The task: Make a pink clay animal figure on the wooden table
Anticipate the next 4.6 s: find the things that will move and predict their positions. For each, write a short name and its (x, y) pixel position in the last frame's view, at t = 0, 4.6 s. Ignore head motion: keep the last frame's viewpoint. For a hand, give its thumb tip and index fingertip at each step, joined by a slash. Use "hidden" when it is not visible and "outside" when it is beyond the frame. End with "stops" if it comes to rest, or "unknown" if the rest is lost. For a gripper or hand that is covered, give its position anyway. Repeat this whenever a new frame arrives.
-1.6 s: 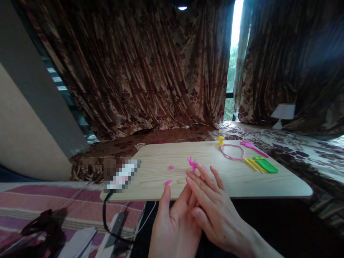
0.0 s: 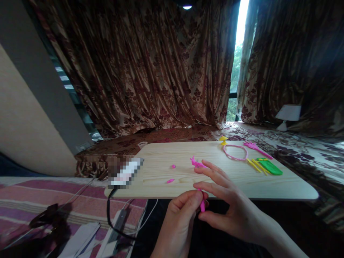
small pink clay roll: (203, 203) (211, 196)
right hand: (204, 212)/(196, 189) (217, 199)/(211, 195)

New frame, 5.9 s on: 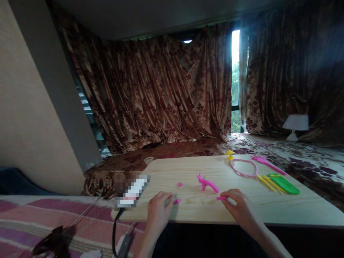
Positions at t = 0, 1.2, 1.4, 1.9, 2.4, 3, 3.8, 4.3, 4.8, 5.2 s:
small pink clay roll: (177, 201) (223, 229) (225, 231) (225, 230) (226, 231) (226, 235) (233, 237) (233, 235) (231, 238) (231, 234)
left hand: (172, 197)/(175, 196) (217, 236)/(221, 226) (218, 241)/(222, 232) (217, 237)/(221, 226) (217, 237)/(222, 229) (219, 236)/(222, 238) (222, 233)/(224, 241) unknown
right hand: (223, 199)/(220, 198) (230, 230)/(223, 231) (230, 230)/(225, 234) (232, 232)/(223, 233) (233, 233)/(222, 233) (231, 236)/(221, 234) (229, 239)/(217, 230) (229, 233)/(222, 243) (226, 239)/(221, 241) (231, 235)/(223, 239)

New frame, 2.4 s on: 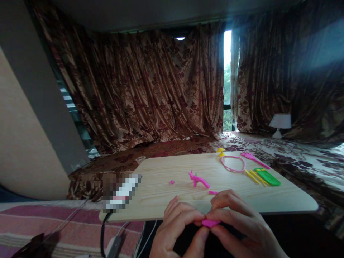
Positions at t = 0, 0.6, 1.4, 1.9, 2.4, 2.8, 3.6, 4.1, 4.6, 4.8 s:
small pink clay roll: (210, 223) (209, 226) (215, 228) (215, 226) (214, 228) (214, 225) (212, 220) (213, 221) stops
left hand: (203, 230)/(208, 221) (204, 228)/(208, 230) (207, 225)/(209, 233) unknown
right hand: (217, 224)/(206, 225) (215, 227)/(205, 226) (213, 230)/(202, 222) (213, 224)/(207, 234) (210, 230)/(205, 232) (215, 226)/(207, 231) (217, 228)/(206, 215) (216, 229)/(207, 221) (214, 229)/(205, 223) (212, 225)/(206, 231)

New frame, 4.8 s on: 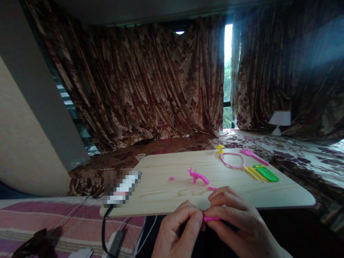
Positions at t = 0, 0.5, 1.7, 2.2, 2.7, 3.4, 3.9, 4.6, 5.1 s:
small pink clay roll: (211, 219) (214, 218) (207, 214) (206, 213) (208, 214) (210, 212) (207, 217) stops
left hand: (202, 214)/(206, 233) (207, 216)/(211, 232) (206, 217)/(209, 213) (206, 218)/(208, 210) (206, 218)/(210, 218) (207, 215)/(210, 220) (205, 211)/(213, 231) (207, 217)/(215, 228) (206, 216)/(212, 225)
right hand: (211, 220)/(205, 225) (211, 219)/(204, 227) (216, 217)/(208, 213) (215, 215)/(208, 217) (214, 216)/(207, 217) (216, 216)/(209, 213) (219, 219)/(204, 208) (219, 219)/(203, 206) (217, 222)/(202, 210)

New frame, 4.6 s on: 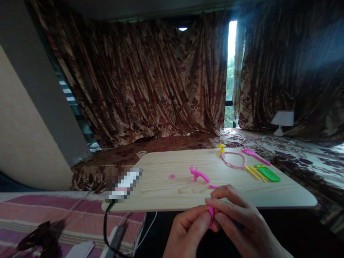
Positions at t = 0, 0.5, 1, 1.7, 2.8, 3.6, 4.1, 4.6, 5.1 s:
pink clay animal figure: (198, 174) (198, 174) (198, 174) (198, 174) (198, 174) (198, 174) (208, 176) (214, 191) (211, 197)
small pink clay roll: (211, 214) (209, 213) (209, 210) (211, 211) (213, 210) (229, 188) (229, 185) (227, 177) (222, 183)
left hand: (209, 214)/(216, 225) (208, 213)/(214, 222) (209, 211)/(212, 231) (208, 212)/(215, 230) (207, 212)/(209, 232) (193, 169)/(196, 168) (211, 177)/(210, 173) (208, 181)/(212, 172) (207, 188)/(209, 176)
right hand: (221, 216)/(206, 203) (220, 219)/(205, 207) (222, 215)/(207, 201) (216, 212)/(208, 212) (217, 216)/(210, 209) (234, 189)/(230, 187) (230, 187)/(227, 184) (227, 180)/(225, 179) (223, 188)/(218, 185)

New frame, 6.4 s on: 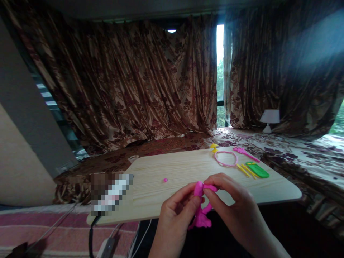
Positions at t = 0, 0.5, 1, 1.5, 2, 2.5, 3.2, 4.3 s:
pink clay animal figure: (199, 208) (199, 208) (181, 199) (179, 194) (185, 192) (187, 192) (198, 180) (191, 181)
small pink clay roll: (205, 188) (205, 188) (205, 188) (204, 188) (197, 188) (198, 188) (202, 185) (199, 186)
small pink clay roll: (210, 188) (209, 187) (191, 180) (190, 182) (198, 183) (200, 182) (204, 180) (202, 184)
left hand: (200, 197)/(201, 184) (201, 196)/(200, 185) (186, 189)/(184, 181) (183, 191)/(185, 183) (190, 193)/(192, 182) (191, 193)/(194, 183) (200, 181)/(201, 182) (174, 182)/(178, 178)
right hand: (208, 192)/(205, 192) (205, 195)/(203, 185) (218, 182)/(216, 181) (205, 188)/(203, 190) (202, 192)/(199, 191) (203, 191)/(198, 190) (221, 179)/(217, 179) (201, 180)/(200, 179)

